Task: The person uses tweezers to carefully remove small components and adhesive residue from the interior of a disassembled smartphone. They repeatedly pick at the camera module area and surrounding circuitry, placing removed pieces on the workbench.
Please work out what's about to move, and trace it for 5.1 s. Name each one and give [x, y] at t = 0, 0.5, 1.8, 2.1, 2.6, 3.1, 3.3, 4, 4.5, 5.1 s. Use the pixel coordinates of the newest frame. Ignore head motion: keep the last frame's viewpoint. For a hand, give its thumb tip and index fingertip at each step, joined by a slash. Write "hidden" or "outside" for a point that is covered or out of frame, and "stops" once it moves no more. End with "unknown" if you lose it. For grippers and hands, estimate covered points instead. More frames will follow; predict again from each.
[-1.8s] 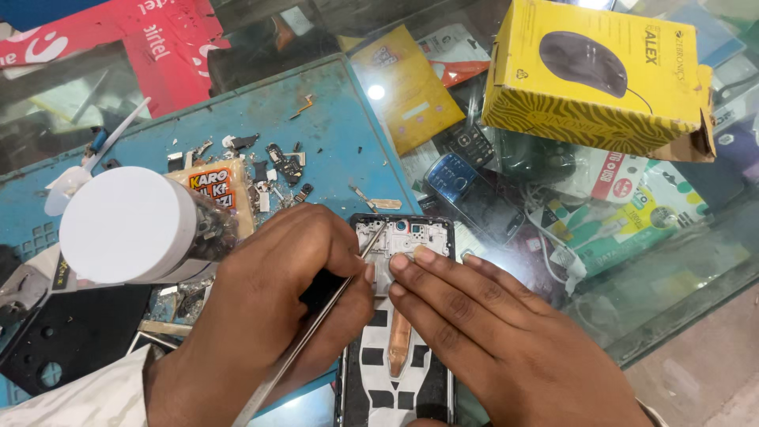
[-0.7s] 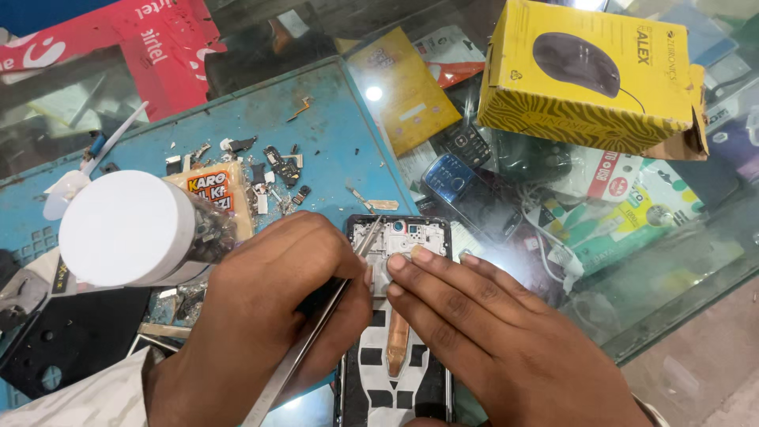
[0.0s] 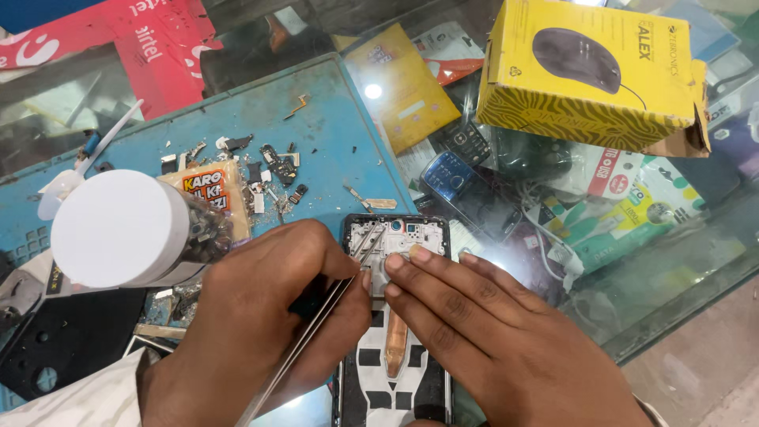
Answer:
metal tweezers: [310, 332] [313, 331] [317, 338] [307, 327] [310, 327] [316, 331] [323, 333] [352, 372] [355, 388] [360, 397]
left hand: [363, 285]/[332, 289] [362, 292]/[333, 289] [364, 298]/[336, 298] [359, 293]/[335, 286] [366, 286]/[337, 278] [368, 284]/[334, 285] [366, 281]/[338, 279] outside/[370, 402] outside/[366, 407] outside/[371, 417]
right hand: [405, 418]/[400, 293] [407, 418]/[399, 294] [414, 399]/[399, 289] [407, 416]/[400, 291] [405, 426]/[400, 288] outside/[400, 291] outside/[402, 291] [447, 418]/[403, 307] [454, 389]/[454, 227] [429, 385]/[438, 263]

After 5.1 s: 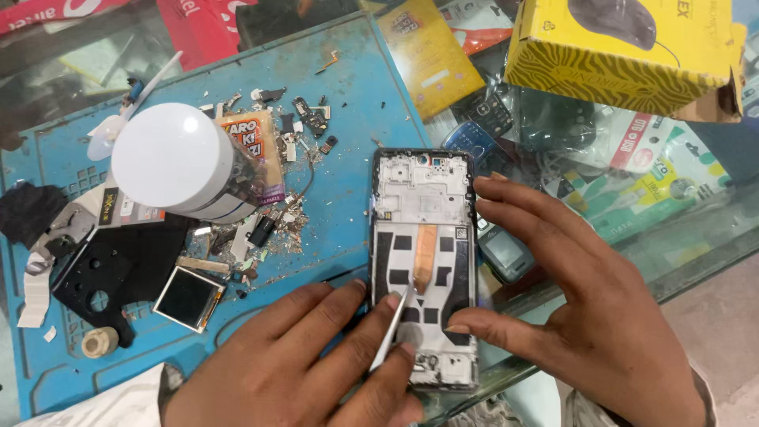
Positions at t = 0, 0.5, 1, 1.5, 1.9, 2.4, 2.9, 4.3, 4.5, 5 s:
metal tweezers: [390, 330] [344, 283] [346, 255] [338, 255] [336, 256] [339, 249] [323, 251] [327, 251] stops
disassembled smartphone frame: [425, 268] [421, 278] [413, 287] stops
left hand: [413, 411]/[401, 347] [402, 250]/[379, 202] [406, 218]/[375, 200] [401, 218]/[364, 213] [392, 226]/[358, 219] [394, 232]/[363, 220] [383, 222]/[351, 213] [387, 222]/[354, 215] [387, 224]/[356, 214] [392, 220]/[357, 210]
right hand: [457, 326]/[474, 206] [452, 335]/[465, 224] [455, 351]/[437, 254] [454, 357]/[438, 255] [438, 367]/[436, 253] [439, 358]/[436, 253] stops

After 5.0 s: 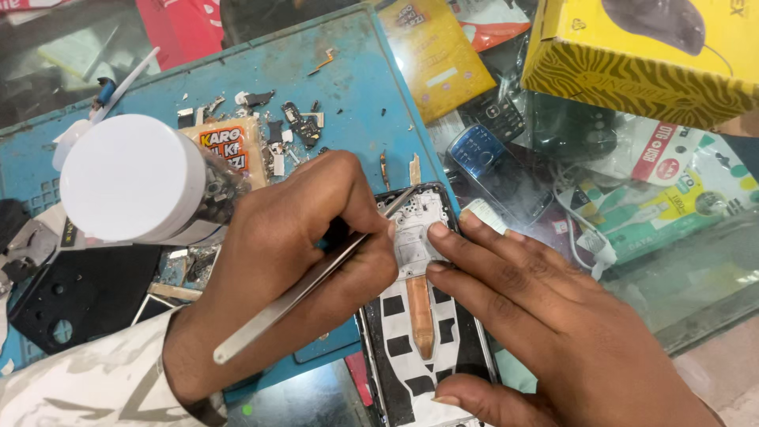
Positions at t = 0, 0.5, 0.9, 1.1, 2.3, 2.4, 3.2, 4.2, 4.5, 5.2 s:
metal tweezers: [317, 274] [319, 271] [310, 273] [310, 275] [316, 270] [316, 269] [312, 275] [317, 265] [309, 261] [320, 272]

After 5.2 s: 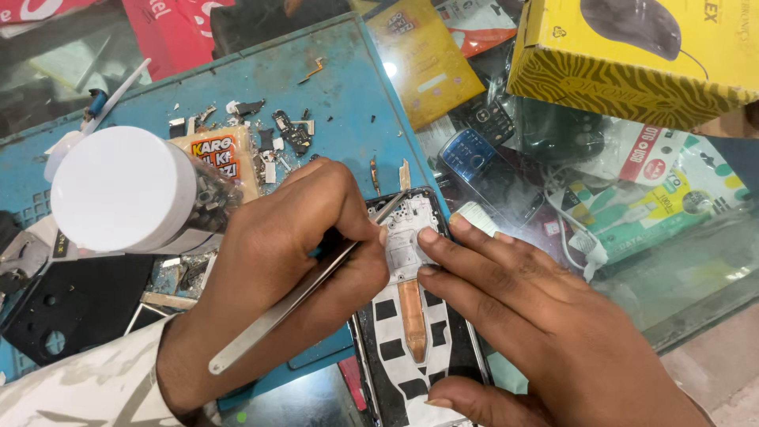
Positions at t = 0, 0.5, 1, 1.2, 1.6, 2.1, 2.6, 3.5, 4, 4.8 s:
metal tweezers: [310, 281] [310, 279] [301, 285] [305, 294] [312, 287] [325, 299] [326, 300] [334, 309] [341, 312] [310, 299]
left hand: [382, 251]/[342, 243] [387, 246]/[344, 246] [387, 240]/[347, 232] [376, 248]/[344, 237] [381, 252]/[349, 242] [390, 253]/[350, 256] [395, 254]/[349, 261] [402, 257]/[399, 221] [399, 267]/[405, 225] [387, 245]/[388, 220]

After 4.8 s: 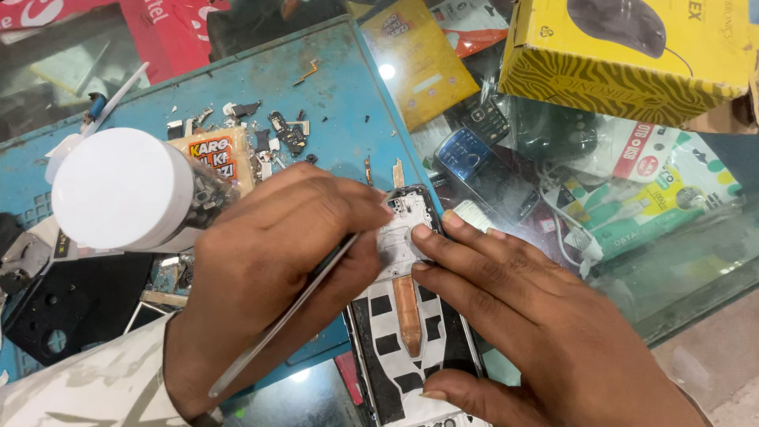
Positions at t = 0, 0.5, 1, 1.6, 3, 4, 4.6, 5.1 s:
metal tweezers: [304, 293] [322, 283] [317, 292] [310, 282] [329, 284] [336, 300] [313, 276] [327, 288]
left hand: [380, 240]/[380, 215] [383, 225]/[375, 184] [369, 247]/[379, 205] [395, 247]/[402, 212] [390, 239]/[390, 226] [391, 241]/[389, 225] [381, 237]/[379, 221] [389, 240]/[392, 225]

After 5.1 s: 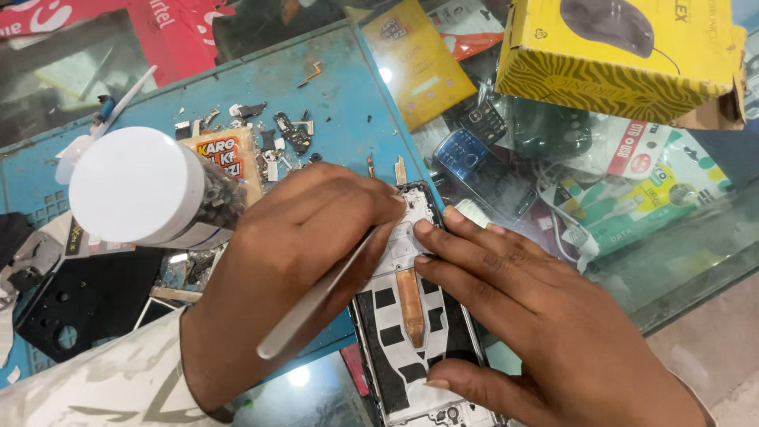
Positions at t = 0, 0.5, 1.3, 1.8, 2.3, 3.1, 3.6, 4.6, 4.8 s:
metal tweezers: [328, 280] [300, 259] [314, 276] [319, 280] [315, 276] [327, 290] [313, 288] [323, 307] [307, 298]
left hand: [388, 233]/[390, 218] [382, 217]/[377, 198] [386, 231]/[378, 214] [389, 224]/[389, 212] [388, 225]/[388, 205] [382, 255]/[393, 205] [384, 234]/[386, 211] [381, 248]/[395, 208] [388, 226]/[388, 212]

